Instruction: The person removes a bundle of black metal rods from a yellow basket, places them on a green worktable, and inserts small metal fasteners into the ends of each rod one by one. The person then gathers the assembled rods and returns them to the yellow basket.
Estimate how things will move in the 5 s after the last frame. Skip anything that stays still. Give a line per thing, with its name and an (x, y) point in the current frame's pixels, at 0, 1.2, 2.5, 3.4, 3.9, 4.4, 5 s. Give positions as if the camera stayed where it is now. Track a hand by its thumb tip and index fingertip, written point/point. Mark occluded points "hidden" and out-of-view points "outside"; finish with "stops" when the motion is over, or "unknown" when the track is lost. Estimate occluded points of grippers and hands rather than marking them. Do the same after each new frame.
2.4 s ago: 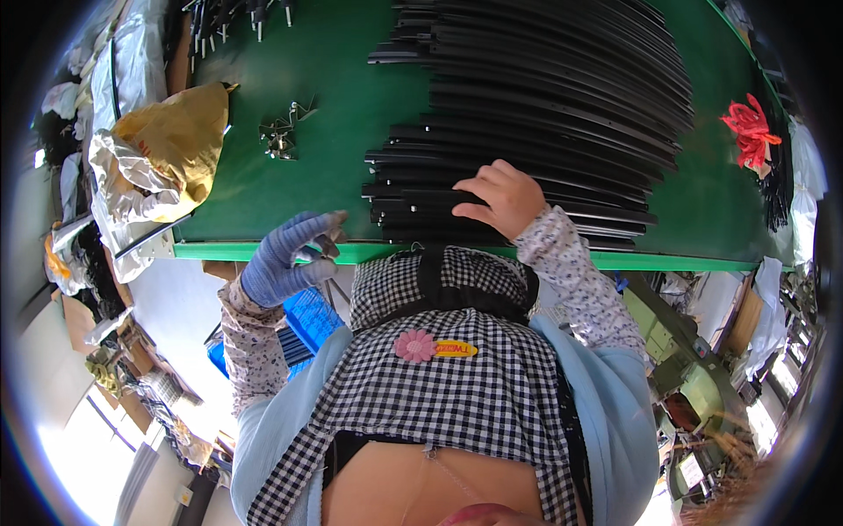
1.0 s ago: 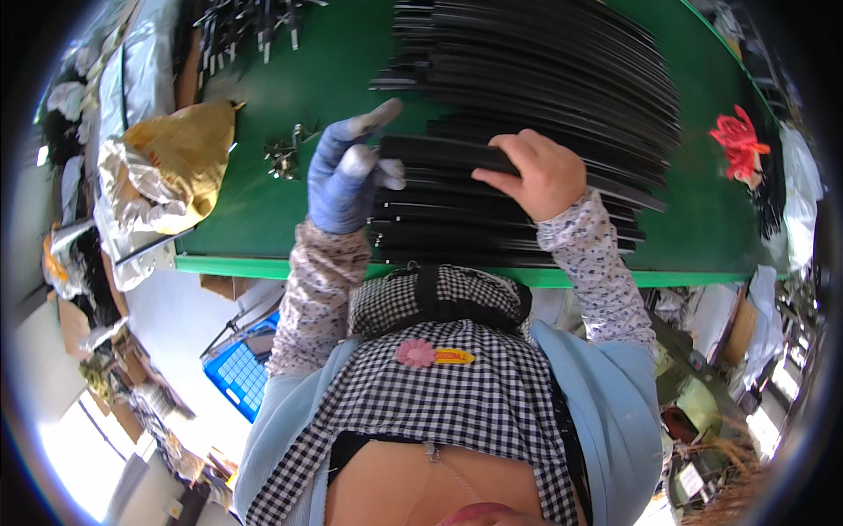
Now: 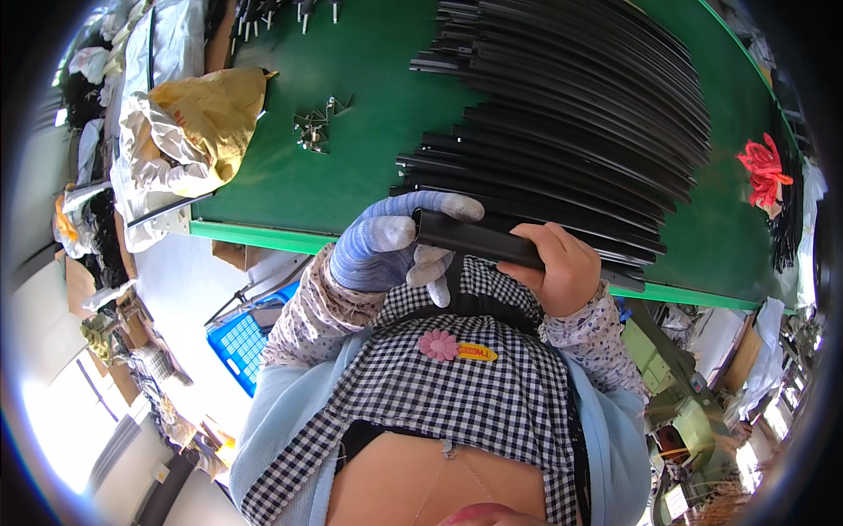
large bundle of black metal rods: (529, 187) (529, 187) (552, 222) (508, 264) (437, 463) (452, 496) (432, 493)
small handful of black metal rods: (529, 251) (535, 218) hidden hidden hidden hidden hidden
left hand: (393, 223)/(472, 207) (365, 196)/(367, 194) (546, 249)/(534, 242) (555, 265)/(540, 234) (479, 431)/(448, 401) (451, 479)/(439, 460) (425, 485)/(414, 474)
right hand: (492, 266)/(518, 232) (527, 227)/(520, 194) (566, 222)/(554, 165) (587, 277)/(544, 226) (511, 419)/(461, 393) (455, 475)/(435, 464) (417, 489)/(415, 477)

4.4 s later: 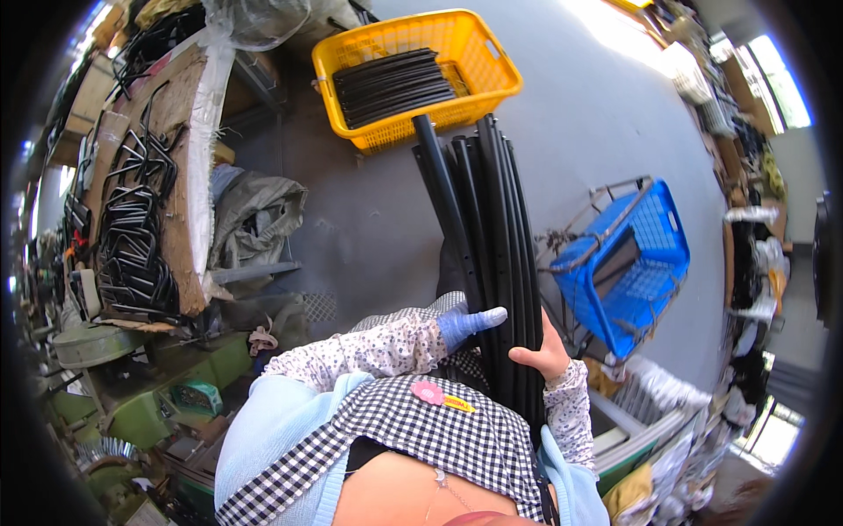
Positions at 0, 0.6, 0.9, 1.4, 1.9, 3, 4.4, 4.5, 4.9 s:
large bundle of black metal rods: (498, 263) (455, 72) (430, 71) (396, 97) (390, 103) (395, 102) (395, 102) (395, 102) hidden
left hand: (504, 311)/(512, 296) (463, 77)/(482, 93) (434, 77)/(449, 87) (400, 102)/(414, 105) (391, 115)/(401, 123) (411, 116)/(418, 123) (565, 251)/(569, 250) (560, 236)/(563, 238) (567, 287)/(564, 285)
right hand: (510, 354)/(521, 294) (489, 86)/(479, 83) (453, 74)/(444, 76) (418, 95)/(397, 92) (405, 95)/(390, 87) (468, 69)/(470, 80) (425, 71)/(431, 74) (411, 81)/(417, 83) (380, 247)/(380, 245)

